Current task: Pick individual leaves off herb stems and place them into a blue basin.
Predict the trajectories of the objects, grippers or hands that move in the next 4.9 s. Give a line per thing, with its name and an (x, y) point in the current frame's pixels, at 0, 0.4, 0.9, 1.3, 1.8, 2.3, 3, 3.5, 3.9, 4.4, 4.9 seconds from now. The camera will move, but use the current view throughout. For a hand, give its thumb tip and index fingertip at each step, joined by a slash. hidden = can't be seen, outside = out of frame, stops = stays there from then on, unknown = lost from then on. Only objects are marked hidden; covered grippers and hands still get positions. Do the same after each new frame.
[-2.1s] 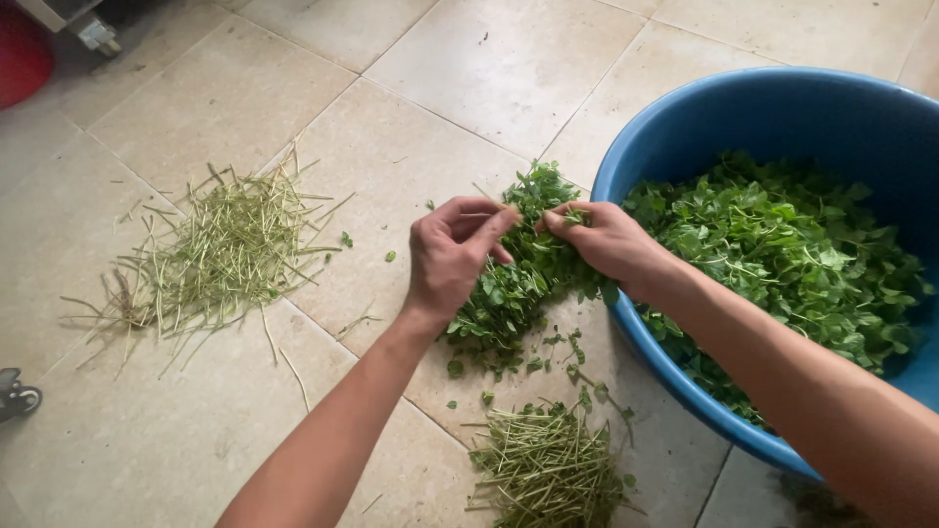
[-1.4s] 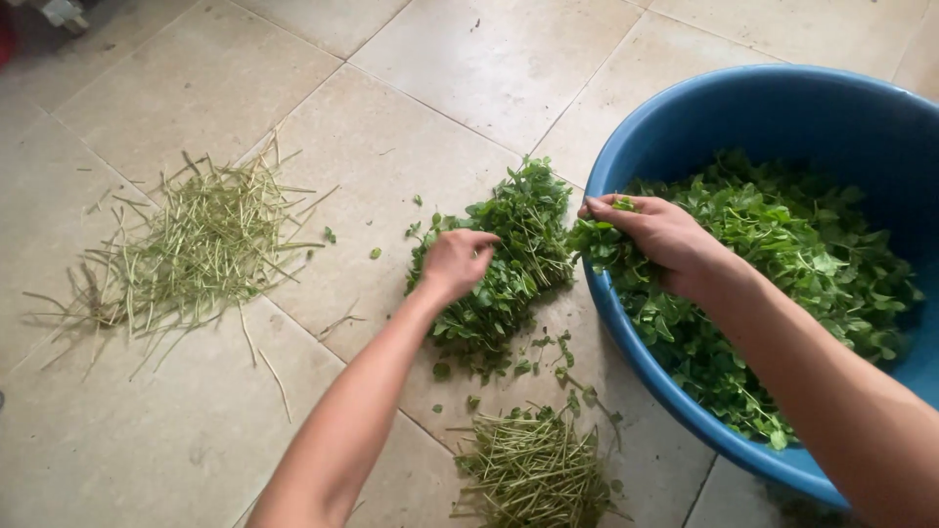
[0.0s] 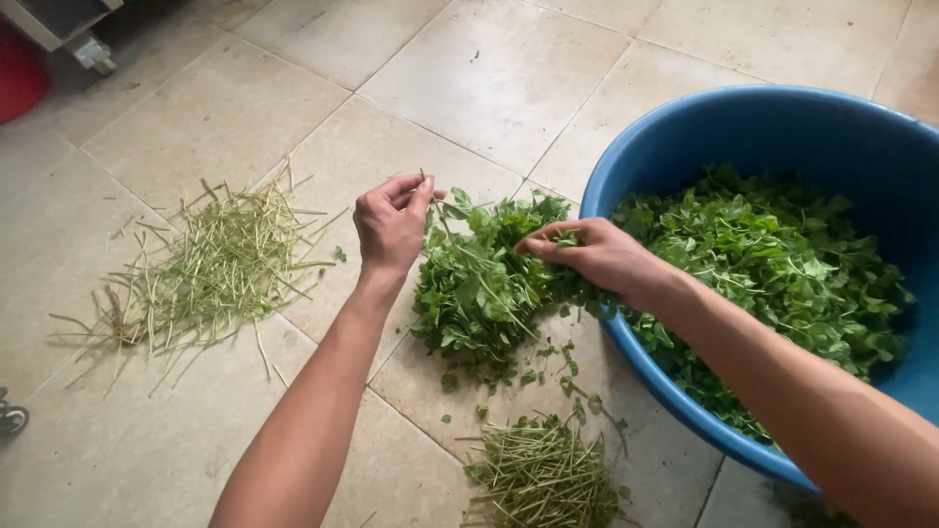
handful of herb leaves: (581, 279) (494, 272) (518, 230) (526, 237) (562, 215) (550, 234) (590, 219) hidden hidden hidden hidden
large-leaved herb sprig: (458, 246) (446, 242) (433, 243) (510, 267) (493, 265) (504, 276) (487, 270) (507, 266) (521, 249) (519, 232) (516, 242)
left hand: (429, 181)/(433, 177) (428, 171)/(434, 168) (385, 167)/(390, 167) (480, 198)/(479, 198) (499, 201)/(498, 201) (503, 201)/(495, 208) (482, 194)/(477, 202) (496, 180)/(487, 194) (478, 180)/(477, 190) (525, 214)/(511, 202) (516, 217)/(500, 210)
right hand: (520, 252)/(518, 249) (461, 297)/(450, 273) (488, 228)/(486, 223) (481, 226)/(475, 228) (525, 204)/(522, 214) (508, 231)/(506, 229) (559, 217)/(557, 210) (590, 232)/(581, 224) (525, 251)/(519, 255) (531, 242)/(525, 251) (518, 248)/(512, 255)

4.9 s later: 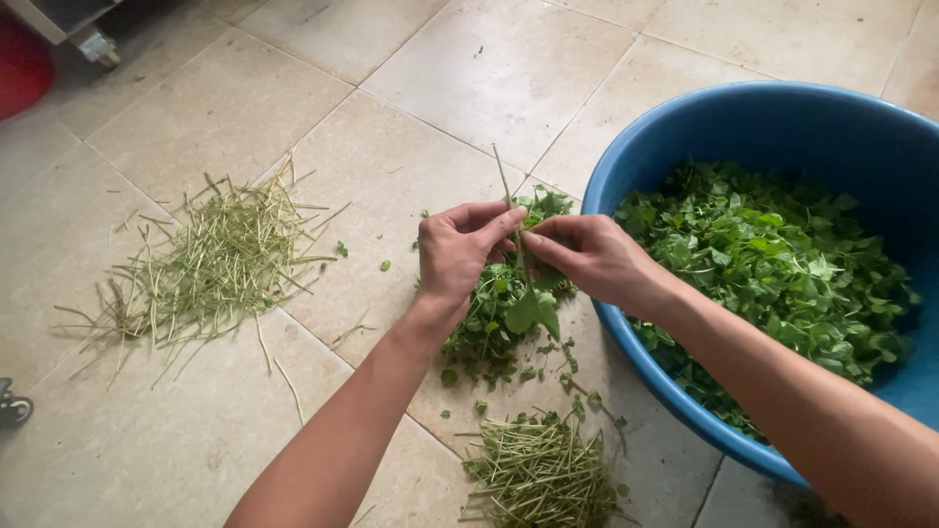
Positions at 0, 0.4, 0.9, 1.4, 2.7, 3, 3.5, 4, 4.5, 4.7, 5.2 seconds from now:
large-leaved herb sprig: (519, 239) (518, 231) (485, 218) (492, 207) hidden hidden hidden hidden hidden hidden hidden
handful of herb leaves: hidden hidden (585, 234) (579, 230) (602, 242) (594, 256) (580, 270) (510, 271) (532, 259) (536, 244) (547, 234)
slender herb sprig: hidden hidden hidden hidden hidden hidden (460, 215) (467, 200) (465, 200) stops
left hand: (519, 214)/(504, 207) (511, 204)/(498, 200) (462, 182)/(453, 182) (477, 188)/(469, 189) (440, 276)/(449, 271) (459, 305)/(471, 311) (466, 212)/(466, 207) (468, 190)/(466, 187) (457, 187)/(452, 186) stops
right hand: (521, 246)/(515, 252) (525, 239)/(520, 245) (556, 238)/(541, 231) (549, 234)/(549, 238) (585, 192)/(577, 212) (570, 214)/(560, 230) (550, 239)/(538, 247) (471, 286)/(475, 242) (493, 205)/(480, 249) (504, 223)/(492, 244) (518, 232)/(514, 249)

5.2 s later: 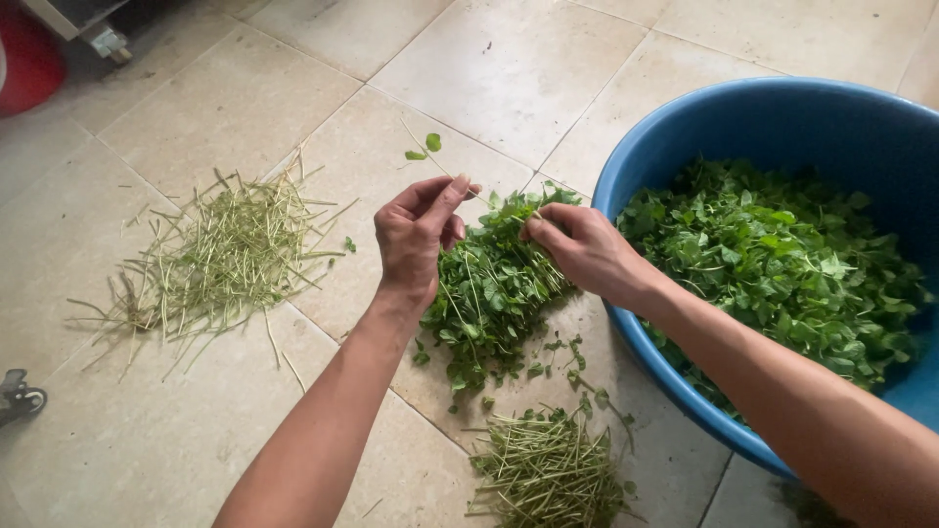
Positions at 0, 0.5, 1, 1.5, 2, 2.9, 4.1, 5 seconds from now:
handful of herb leaves: (556, 229) (545, 230) (546, 220) (562, 207) (578, 212) (560, 260) (549, 241) (567, 258)
slender herb sprig: (469, 188) (483, 191) (494, 201) (513, 219) hidden hidden hidden hidden
leafy herb sprig: hidden hidden hidden hidden hidden (480, 292) (517, 243) (475, 216)
left hand: (460, 179)/(456, 182) (492, 195)/(486, 198) (499, 203)/(496, 205) (515, 237)/(517, 231) (475, 262)/(478, 255) (471, 267)/(462, 265) (508, 214)/(501, 209) (432, 179)/(426, 187)
right hand: (527, 226)/(523, 244) (516, 226)/(505, 234) (530, 219)/(523, 231) (529, 193)/(513, 196) (552, 218)/(553, 237) (534, 264)/(524, 275) (518, 246)/(516, 254) (536, 262)/(529, 271)

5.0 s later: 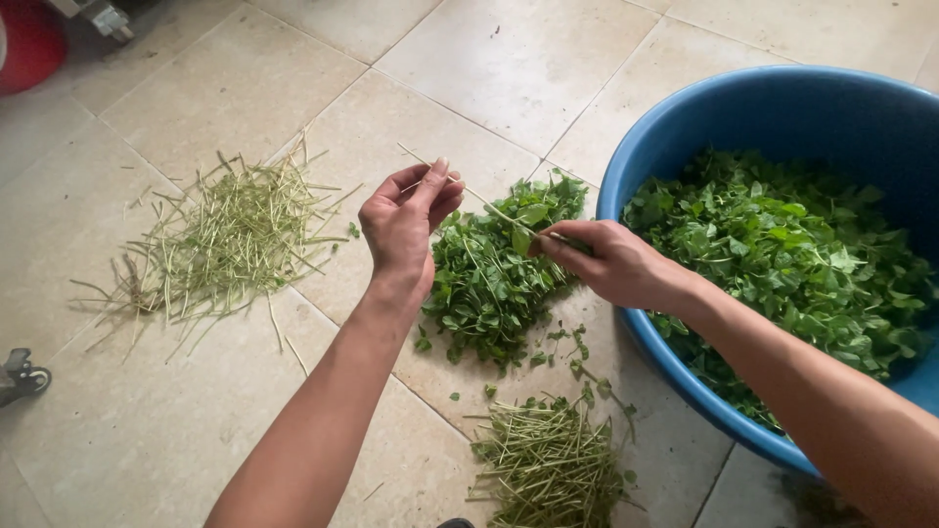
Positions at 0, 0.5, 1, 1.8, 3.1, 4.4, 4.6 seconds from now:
handful of herb leaves: (575, 245) (611, 194) (578, 209) (599, 233) (573, 236) (590, 211) (594, 235)
leafy herb sprig: (483, 201) (494, 183) (516, 205) hidden hidden hidden hidden
thin herb sprig: hidden hidden hidden hidden (537, 256) (541, 239) (504, 237)
left hand: (440, 162)/(433, 171) (457, 159)/(448, 166) (509, 197)/(502, 199) (476, 253)/(473, 259) (525, 222)/(515, 216) (509, 194)/(493, 194) (464, 174)/(450, 180)
right hand: (544, 249)/(536, 258) (582, 179)/(585, 208) (552, 207)/(545, 213) (599, 191)/(588, 207) (541, 236)/(540, 262) (563, 205)/(561, 224) (569, 246)/(559, 255)

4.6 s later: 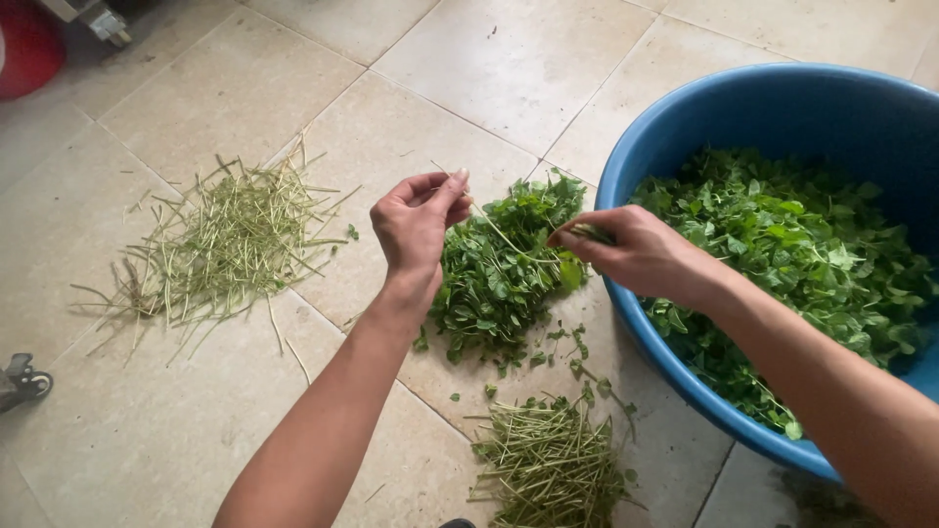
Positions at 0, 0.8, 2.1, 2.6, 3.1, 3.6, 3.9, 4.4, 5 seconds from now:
handful of herb leaves: (591, 235) (599, 203) (596, 239) (597, 244) (566, 244) (565, 232) (563, 233) (574, 219) (566, 235)
thin herb sprig: (502, 238) (511, 183) hidden hidden hidden hidden hidden hidden hidden
small herb sprig: hidden hidden hidden hidden (521, 246) (534, 239) (530, 235) (535, 229) (529, 238)
left hand: (461, 175)/(448, 181) (457, 153)/(445, 169) (292, 181)/(281, 191) (471, 322)/(474, 320) (514, 233)/(506, 229) (525, 217)/(514, 208) (520, 213)/(508, 207) (520, 202)/(507, 202) (515, 217)/(505, 215)
right hand: (567, 246)/(557, 255) (574, 202)/(570, 218) (579, 213)/(573, 232) (573, 217)/(571, 239) (529, 254)/(525, 250) (537, 231)/(534, 243) (528, 238)/(524, 237) (546, 215)/(546, 227) (546, 241)/(548, 254)

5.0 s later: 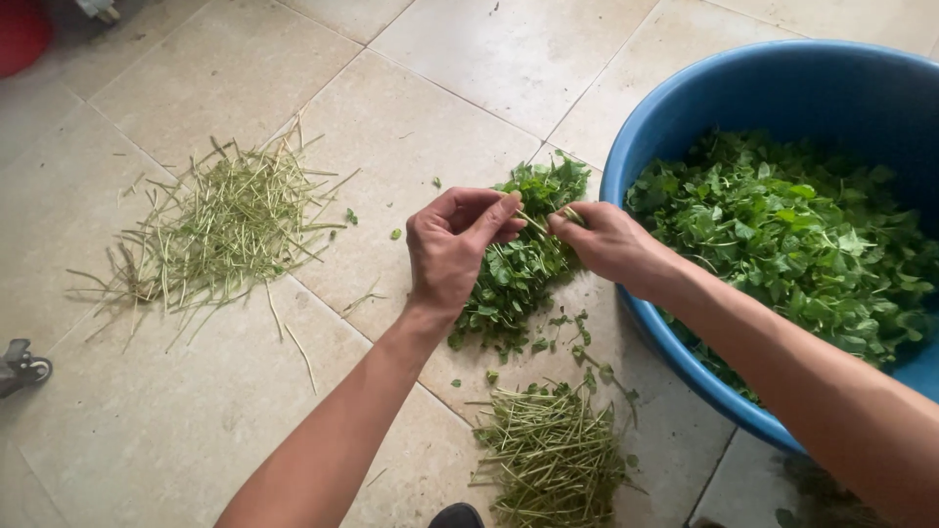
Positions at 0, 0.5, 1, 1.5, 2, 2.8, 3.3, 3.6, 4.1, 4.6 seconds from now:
handful of herb leaves: (569, 219) (615, 228) (617, 234) (611, 243) (597, 243) (578, 231) (566, 227) (581, 215) (598, 199) (588, 209)
branching herb sprig: hidden hidden hidden (479, 228) (499, 242) (513, 219) (515, 226) (512, 226) (535, 242) (522, 249)
left hand: (517, 199)/(506, 197) (418, 207)/(413, 196) (482, 255)/(491, 253) (472, 217)/(467, 209) (493, 219)/(488, 218) (502, 216)/(506, 216) (510, 230)/(512, 176) (510, 225)/(508, 164) (528, 254)/(548, 218) (514, 253)/(540, 222)
right hand: (549, 225)/(550, 237) (601, 183)/(592, 198) (594, 195)/(583, 207) (579, 210)/(571, 220) (561, 221)/(550, 225) (553, 225)/(542, 214) (540, 233)/(529, 215) (552, 213)/(546, 198) (551, 187)/(553, 173) (542, 208)/(540, 219)

